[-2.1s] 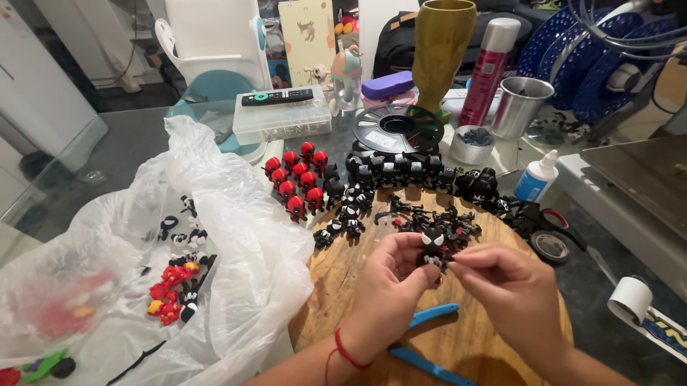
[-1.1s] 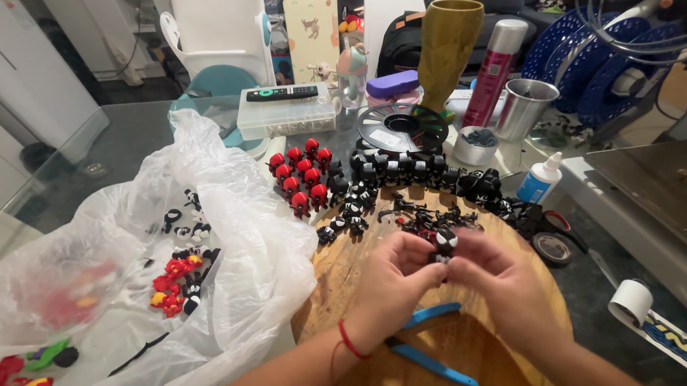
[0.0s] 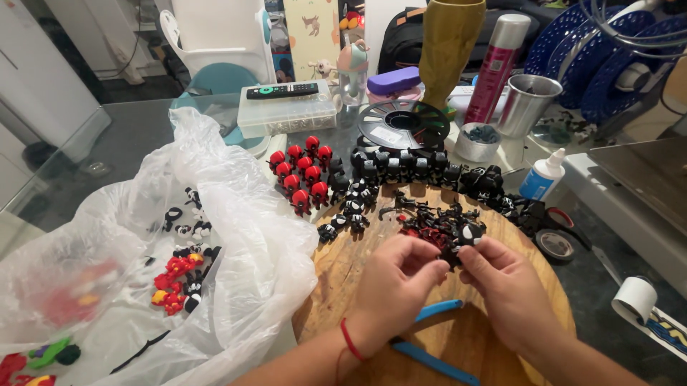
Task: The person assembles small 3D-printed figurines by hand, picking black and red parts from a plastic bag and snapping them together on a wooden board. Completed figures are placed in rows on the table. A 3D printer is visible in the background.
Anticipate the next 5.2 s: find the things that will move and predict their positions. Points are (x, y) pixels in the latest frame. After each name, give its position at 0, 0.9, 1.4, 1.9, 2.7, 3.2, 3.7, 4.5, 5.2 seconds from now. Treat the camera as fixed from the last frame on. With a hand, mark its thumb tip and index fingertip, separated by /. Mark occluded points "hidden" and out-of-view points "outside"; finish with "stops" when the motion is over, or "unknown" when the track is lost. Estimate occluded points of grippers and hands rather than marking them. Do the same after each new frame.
black figurine with white eyes: (462, 242) (465, 244) (461, 247) (462, 246) (463, 245) (388, 214) (374, 238) stops
black figurine with white eyes: (193, 296) (193, 296) (193, 296) (193, 296) (193, 296) (193, 296) (193, 296) (190, 285) (401, 264)
left hand: (446, 265)/(440, 260) (451, 270)/(440, 268) (453, 273)/(446, 261) (455, 279)/(448, 276) (454, 280)/(450, 266) (377, 217)/(376, 220) (322, 179)/(328, 175) (185, 293)/(179, 274) (386, 260)/(411, 248)
right hand: (459, 254)/(461, 259) (462, 258)/(457, 246) (460, 261)/(454, 256) (465, 255)/(456, 255) (464, 259)/(464, 256) (460, 248)/(441, 237) (459, 244)/(451, 234) (464, 240)/(456, 233) (440, 267)/(421, 250)

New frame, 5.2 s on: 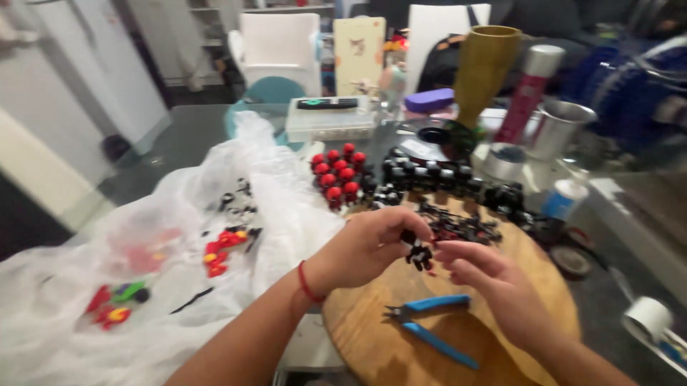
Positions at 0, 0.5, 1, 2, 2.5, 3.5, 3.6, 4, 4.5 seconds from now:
black figurine with white eyes: (415, 250) (458, 235) (462, 236) stops
left hand: (404, 248)/(426, 238) (456, 254)/(454, 236) (446, 241)/(448, 227) (449, 243)/(446, 241) (445, 240)/(445, 234) (451, 249)/(447, 252) (451, 250)/(446, 250) (450, 244)/(447, 244) (450, 244)/(446, 245)
right hand: (453, 264)/(438, 249) (464, 248)/(458, 243) (456, 252)/(455, 255) (465, 246)/(453, 248) (466, 247)/(456, 251) stops

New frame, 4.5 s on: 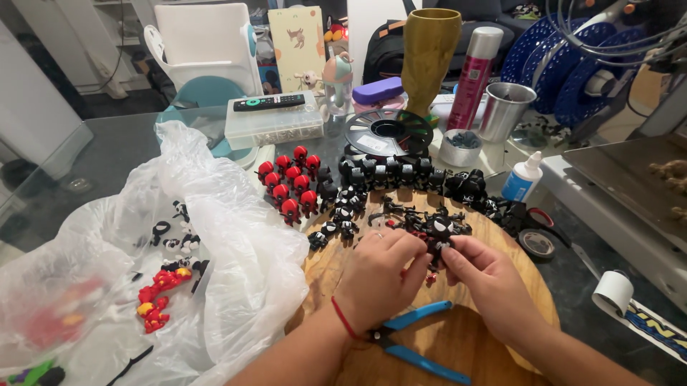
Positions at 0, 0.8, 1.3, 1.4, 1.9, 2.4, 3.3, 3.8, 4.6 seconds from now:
black figurine with white eyes: (438, 237) (428, 235) (430, 238) (430, 238) (431, 237) (430, 239) (436, 238) (424, 236) (428, 244)
right hand: (444, 252)/(433, 252) (433, 266)/(431, 257) (445, 256)/(444, 244) (441, 261)/(439, 252) (441, 262)/(439, 260) (444, 257)/(439, 254) (430, 268)/(425, 268) (431, 272)/(432, 265) (429, 267)/(428, 278)

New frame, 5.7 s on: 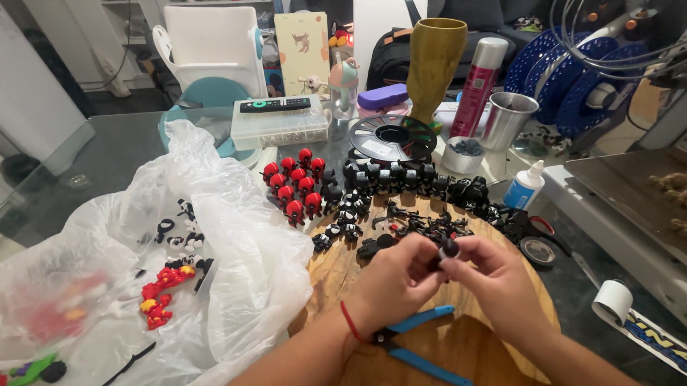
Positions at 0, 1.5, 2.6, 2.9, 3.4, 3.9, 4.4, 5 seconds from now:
black figurine with white eyes: (444, 253) (458, 248) (459, 249) (454, 251) (366, 217) (358, 231) stops
left hand: (443, 277)/(437, 264) (445, 273)/(440, 252) (441, 267)/(440, 241) (439, 250)/(432, 221) (354, 235)/(356, 227) (245, 175)/(253, 164) (152, 258)/(168, 254) (148, 224)/(157, 209)
right hand: (443, 265)/(442, 253) (454, 258)/(462, 249) (455, 259)/(464, 245) (449, 263)/(452, 243) (448, 257)/(447, 234) (452, 250)/(451, 230) (458, 244)/(458, 227) (456, 247)/(457, 228)

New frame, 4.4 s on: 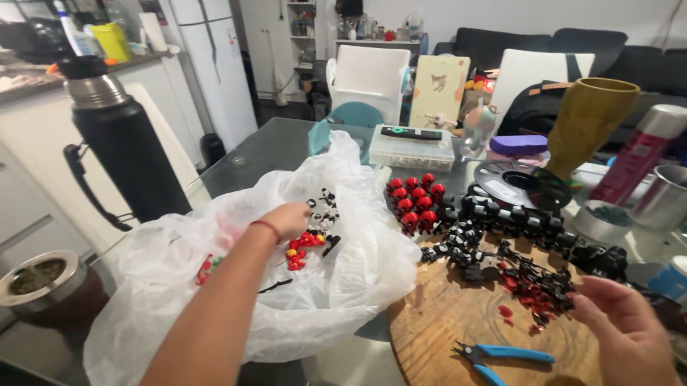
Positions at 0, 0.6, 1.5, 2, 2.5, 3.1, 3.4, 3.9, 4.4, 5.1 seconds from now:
black figurine with white eyes: hidden (303, 200) (541, 281) (565, 300) (559, 280) (567, 283) (554, 281) (558, 280) (546, 279) (550, 276)
left hand: (297, 224)/(306, 225) (299, 199)/(306, 191) (515, 297)/(526, 271) (559, 302)/(560, 294) unknown
right hand: (576, 302)/(580, 285) (572, 303)/(578, 286) (569, 299)/(566, 278) (562, 293)/(558, 281) (547, 285)/(561, 271) (557, 286)/(561, 274) (553, 284)/(561, 278) (558, 282)/(563, 288) (550, 283)/(558, 292) (552, 282)/(560, 297)

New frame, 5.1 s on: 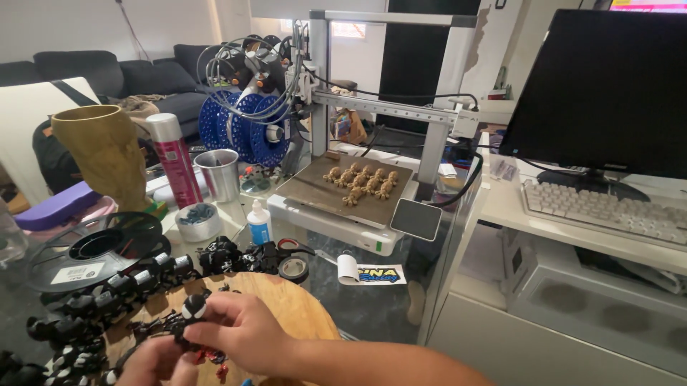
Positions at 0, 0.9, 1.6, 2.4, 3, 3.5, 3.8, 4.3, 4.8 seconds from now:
black figurine with white eyes: (189, 317) (190, 317) (179, 333) (179, 331) (178, 331) (184, 327) (176, 329) stops
left hand: (194, 350)/(193, 346) (181, 360)/(175, 371) (172, 349)/(173, 343) (182, 342)/(174, 325) (187, 341)/(176, 324) (185, 344)/(182, 329) (178, 342)/(174, 333) (172, 342)/(174, 330) (172, 343)/(168, 333)
right hand: (188, 331)/(206, 333) (192, 329)/(197, 339) (193, 349)/(185, 348) (190, 336)/(191, 345) (189, 344)/(190, 343) (202, 336)/(198, 337) (192, 341)/(193, 334) (189, 340)/(190, 336) (189, 350)/(190, 351)

